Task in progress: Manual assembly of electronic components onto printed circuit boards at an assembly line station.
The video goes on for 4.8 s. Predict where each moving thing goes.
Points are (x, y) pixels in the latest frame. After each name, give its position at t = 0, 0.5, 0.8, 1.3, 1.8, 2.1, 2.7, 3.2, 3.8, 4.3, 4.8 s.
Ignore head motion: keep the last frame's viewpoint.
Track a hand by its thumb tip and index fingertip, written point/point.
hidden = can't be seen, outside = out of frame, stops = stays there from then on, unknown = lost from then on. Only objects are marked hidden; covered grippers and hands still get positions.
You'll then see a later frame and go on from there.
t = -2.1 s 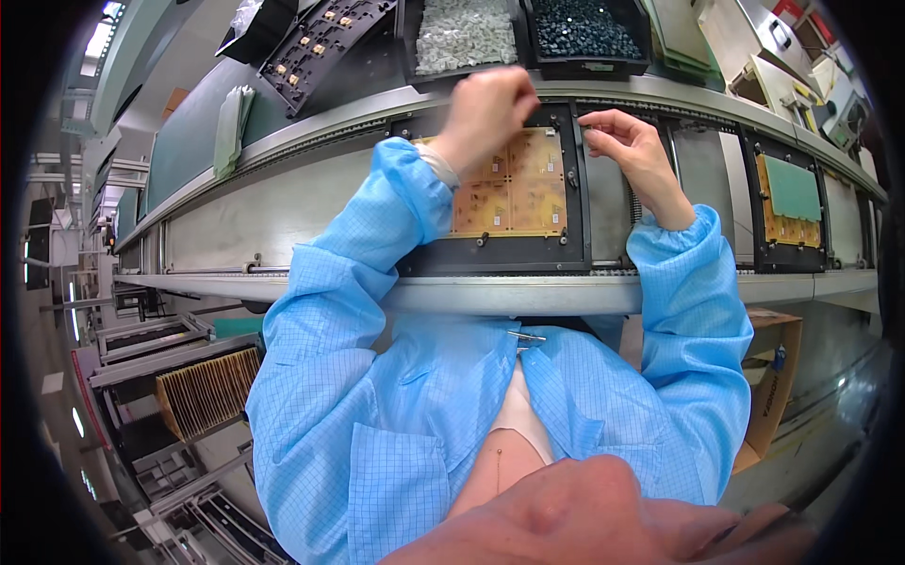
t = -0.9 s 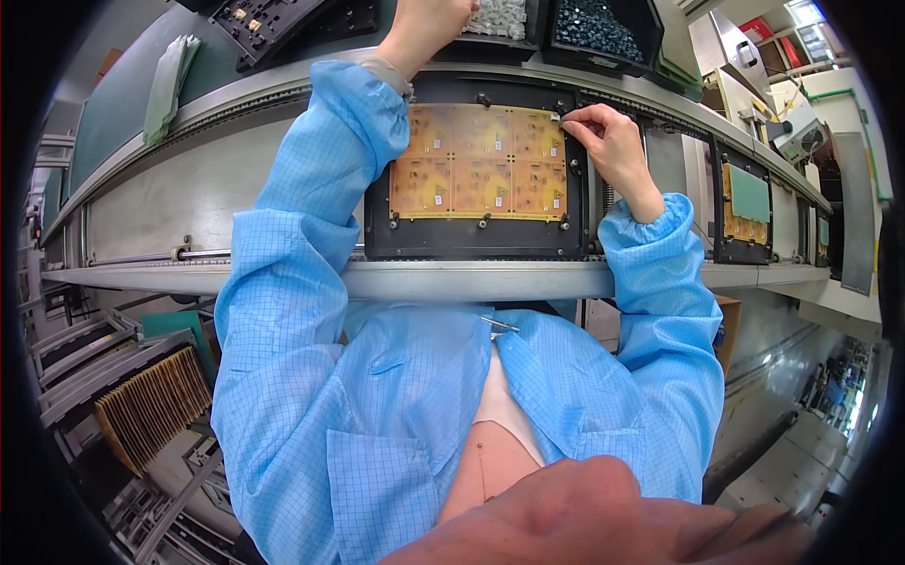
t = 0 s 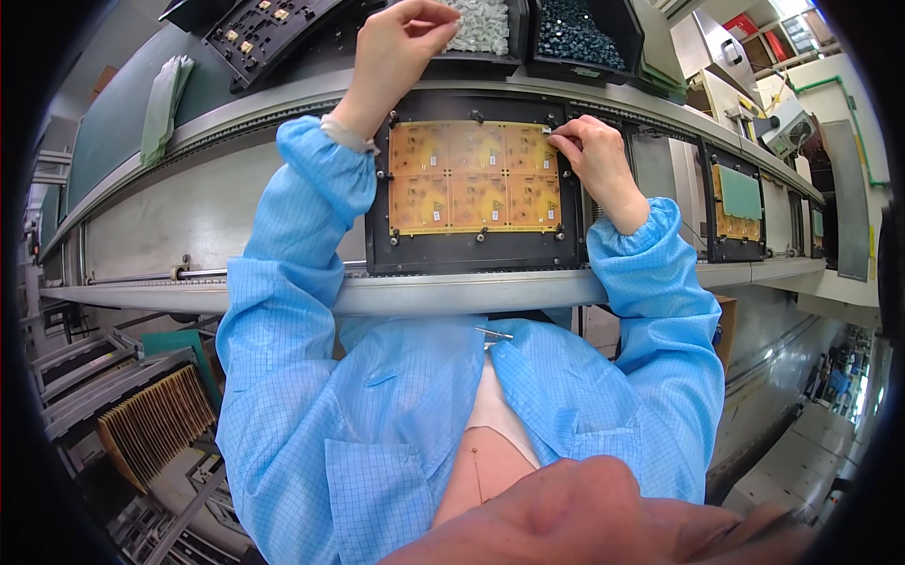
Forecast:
small white connector: (460, 21) (495, 105) (542, 163) (547, 165) (547, 169) (546, 171) (566, 175) stops
small dark blue capacitor: hidden hidden hidden (572, 85) (574, 107) (573, 117) (572, 178) stops
left hand: (454, 29)/(456, 21) (481, 108)/(489, 100) (528, 159)/(535, 155) (534, 164)/(539, 158) (529, 161)/(533, 156) (535, 149)/(535, 144) (446, 25)/(437, 20) (473, 36)/(469, 31) (455, 57)/(450, 52) (447, 54)/(443, 48) (452, 89)/(454, 85)
right hand: (555, 137)/(558, 132) (568, 37)/(575, 32) (559, 35)/(565, 38) (578, 88)/(576, 85) (577, 111)/(576, 105) (583, 124)/(577, 117) (581, 185)/(572, 176) (574, 188)/(570, 179) (581, 183)/(581, 179) (586, 182)/(588, 179) (586, 140)/(592, 136)

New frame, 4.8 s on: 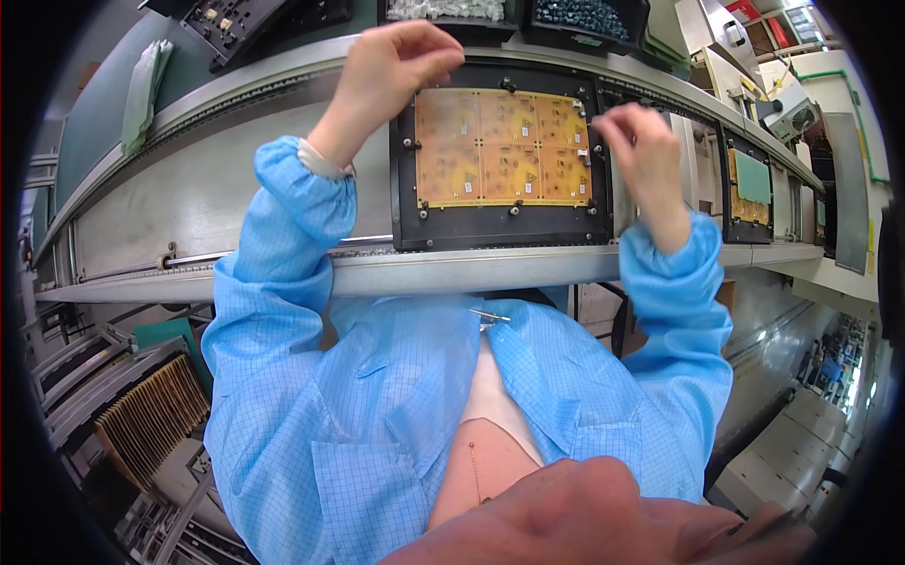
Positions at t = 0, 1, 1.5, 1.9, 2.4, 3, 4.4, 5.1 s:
small white connector: (461, 52) (556, 99) (564, 102) (561, 104) (556, 105) (579, 111) stops
small white connector: hidden hidden hidden hidden hidden hidden (471, 69) (552, 135)
small dark blue capacitor: hidden (599, 10) (606, 98) (600, 106) (589, 104) (589, 111) (583, 120) (583, 120)
left hand: (458, 56)/(459, 52) (517, 88)/(519, 81) (512, 90)/(513, 85) (515, 96)/(511, 93) (523, 94)/(516, 88) outside (461, 77)/(460, 68) (533, 136)/(529, 126)
right hand: (602, 117)/(607, 113) (586, 15)/(586, 5) (577, 93)/(571, 80) (570, 98)/(564, 86) (570, 104)/(562, 92) (580, 110)/(567, 97) (581, 87)/(574, 67) outside

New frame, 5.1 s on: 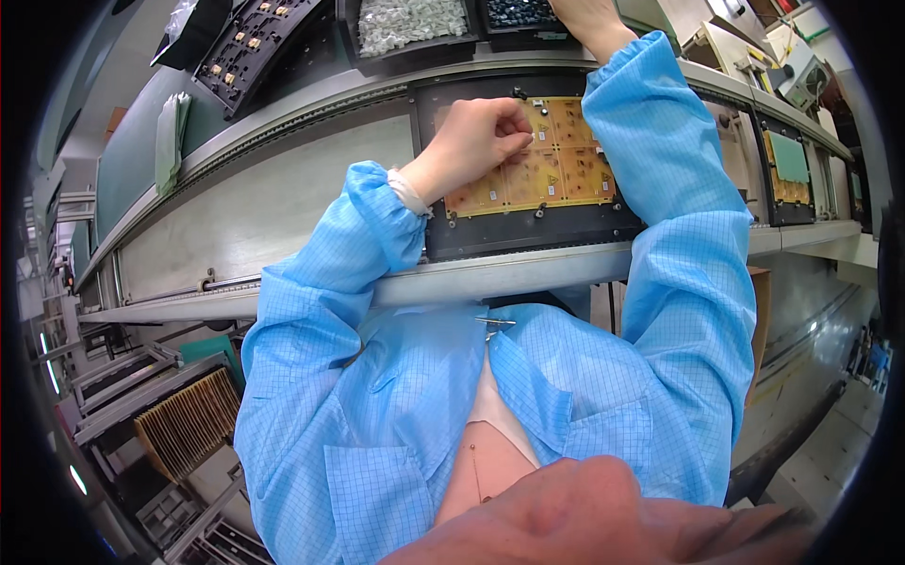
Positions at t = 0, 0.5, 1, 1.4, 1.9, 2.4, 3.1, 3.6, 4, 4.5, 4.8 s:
small white connector: (532, 134) (562, 148) (565, 151) (564, 151) (572, 147) (576, 154) stops
small white connector: hidden hidden hidden hidden hidden hidden hidden hidden (505, 116) (520, 159) (521, 168)
small dark blue capacitor: hidden (569, 50) (581, 88) (586, 102) (582, 108) (608, 134) (588, 152) (606, 158) (594, 162) (577, 179) (566, 190)
left hand: (528, 139)/(525, 130) (543, 147)/(535, 142) (543, 149)/(535, 146) (547, 151)/(541, 147) (555, 150)/(546, 144) (454, 26)/(451, 23) (461, 24)/(455, 22) (467, 16)/(467, 11) (492, 118)/(494, 111) (512, 165)/(511, 155) (513, 169)/(515, 159)
right hand: outside (576, 53)/(579, 49) (584, 87)/(586, 80) (591, 102)/(593, 95) (586, 109)/(586, 101) (613, 136)/(602, 129) (601, 155)/(600, 146) (610, 165)/(604, 153) (602, 168)/(599, 160) (531, 240)/(525, 228) (534, 233)/(533, 224)

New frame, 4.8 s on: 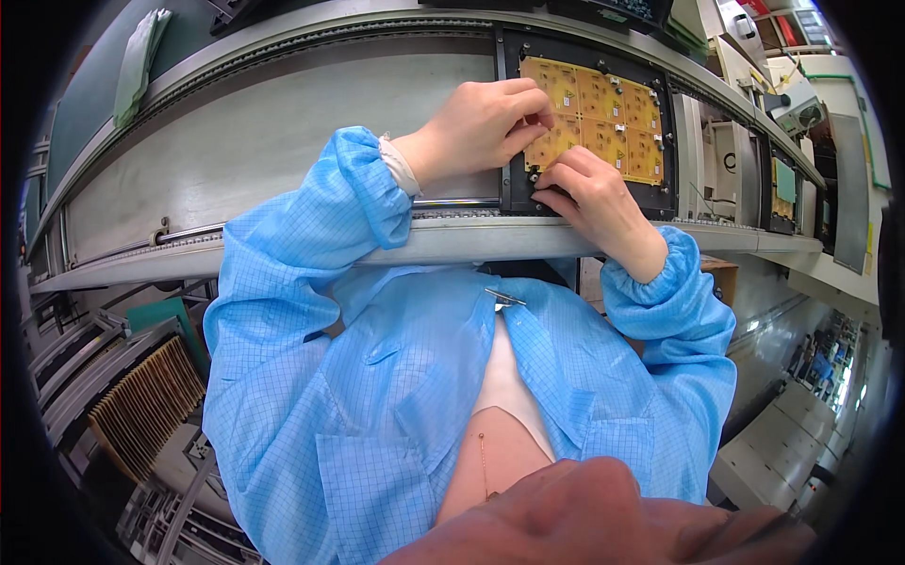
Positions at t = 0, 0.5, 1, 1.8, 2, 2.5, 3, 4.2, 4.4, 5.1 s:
black pallet with yellow circuit board: (601, 120) (537, 112) (516, 105) stops
small white connector: (549, 129) (532, 112) (512, 94) (496, 88) (488, 68) (473, 47) (468, 55) (485, 53) (480, 46) (473, 52)
small dark blue capacitor: (597, 159) (581, 175) (562, 148) (547, 120) stops
small dark blue capacitor: hidden hidden hidden hidden hidden hidden hidden (489, 65) (498, 59) (510, 48)
left hand: (541, 128)/(543, 119) (453, 116)/(459, 108) (498, 102)/(503, 90) (498, 96)/(495, 85) (492, 76)/(491, 67) (481, 57)/(483, 45) (461, 68)/(471, 61) (468, 62)/(476, 52) (461, 51)/(466, 47) (451, 53)/(451, 48)
right hand: (546, 195)/(549, 186) (587, 177)/(574, 167) (573, 150)/(558, 140) (564, 127)/(565, 120) (568, 127)/(569, 122) (561, 120)/(568, 118) outside (498, 69)/(494, 63) (505, 62)/(499, 55) (520, 53)/(512, 47)

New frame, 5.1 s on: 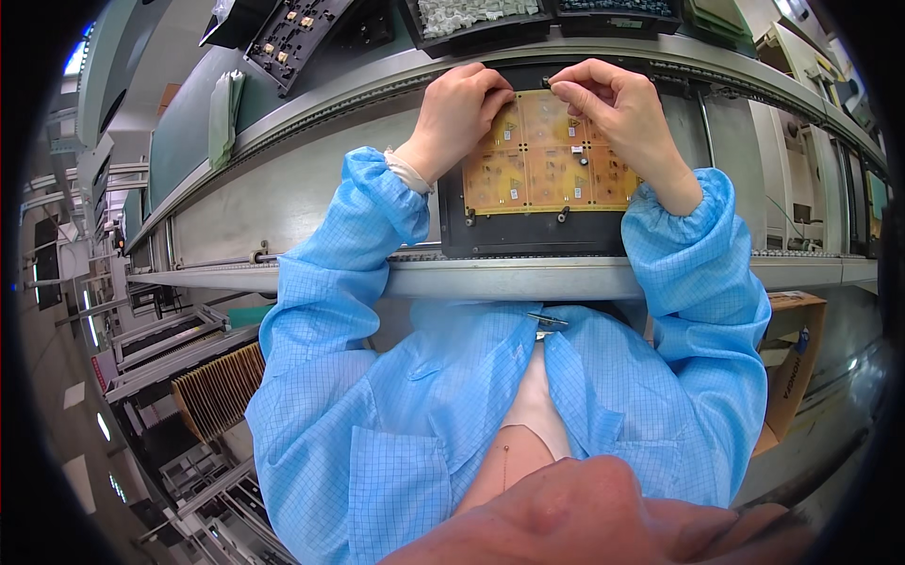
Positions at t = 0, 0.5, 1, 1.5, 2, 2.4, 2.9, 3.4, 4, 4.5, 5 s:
small white connector: (513, 95) (516, 96) (520, 95) (528, 95) (539, 94) (548, 94) stops
small dark blue capacitor: (552, 83) (556, 83) (555, 82) (554, 80) (559, 75) (566, 77) (528, 86) (522, 95) (523, 98) (527, 98) (534, 105)
left hand: (502, 95)/(503, 89) (509, 95)/(506, 90) (514, 96)/(510, 92) (519, 97)/(515, 92) (520, 94)/(519, 91) (498, 5)/(490, 4) (509, 2)/(507, 6) outside outside outside (496, 35)/(504, 23)
right hand: (560, 88)/(555, 82) (565, 83)/(559, 80) (562, 86)/(556, 83) (565, 85)/(553, 78) (570, 81)/(556, 70) (590, 79)/(575, 70) (588, 85)/(574, 75) (578, 92)/(575, 88) (586, 96)/(587, 89) (586, 95)/(592, 89) (631, 11)/(631, 6)

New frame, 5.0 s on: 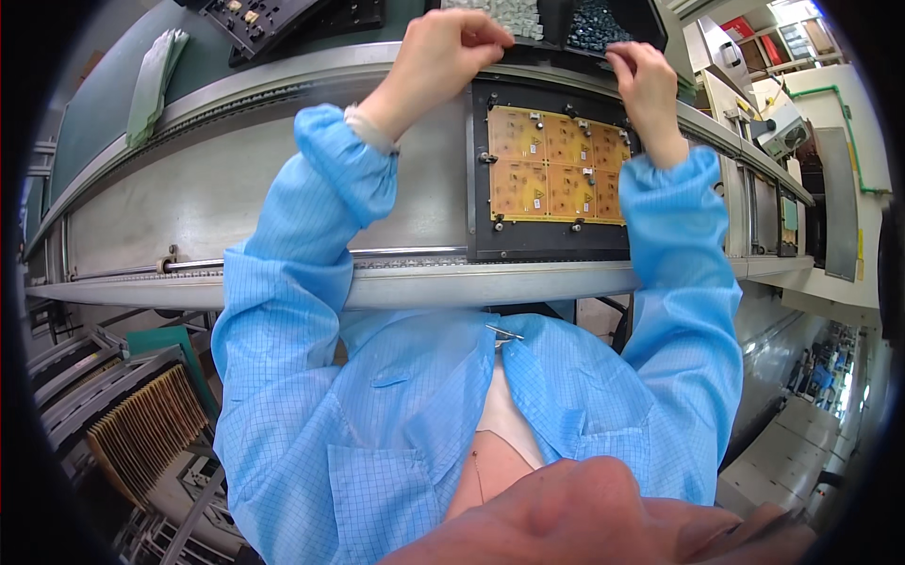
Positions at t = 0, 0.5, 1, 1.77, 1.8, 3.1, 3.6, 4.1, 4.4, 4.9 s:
black pallet with yellow circuit board: (568, 165) (568, 165) (568, 165) (568, 165) (568, 165) (568, 165) (580, 163) (509, 156) (439, 158) (439, 158)
small white connector: (508, 47) (506, 120) (537, 157) hidden hidden (556, 163) stops
small dark blue capacitor: hidden hidden hidden (579, 147) (579, 149) (559, 169) (558, 171) (406, 169) stops
left hand: (496, 49)/(506, 39) (501, 126)/(513, 115) (531, 159)/(539, 153) (522, 159)/(533, 152) (521, 159)/(532, 153) (507, 145)/(513, 140) (488, 188)/(504, 181) (385, 186)/(401, 190) (294, 180)/(320, 177) (164, 92)/(139, 106)
right hand: (609, 53)/(609, 48) (595, 25)/(593, 21) (618, 62)/(608, 47) (591, 154)/(578, 137) (591, 156)/(577, 139) (565, 167)/(573, 165) (563, 170)/(572, 169) (633, 146)/(633, 152) (603, 128)/(596, 138) (593, 128)/(585, 140)

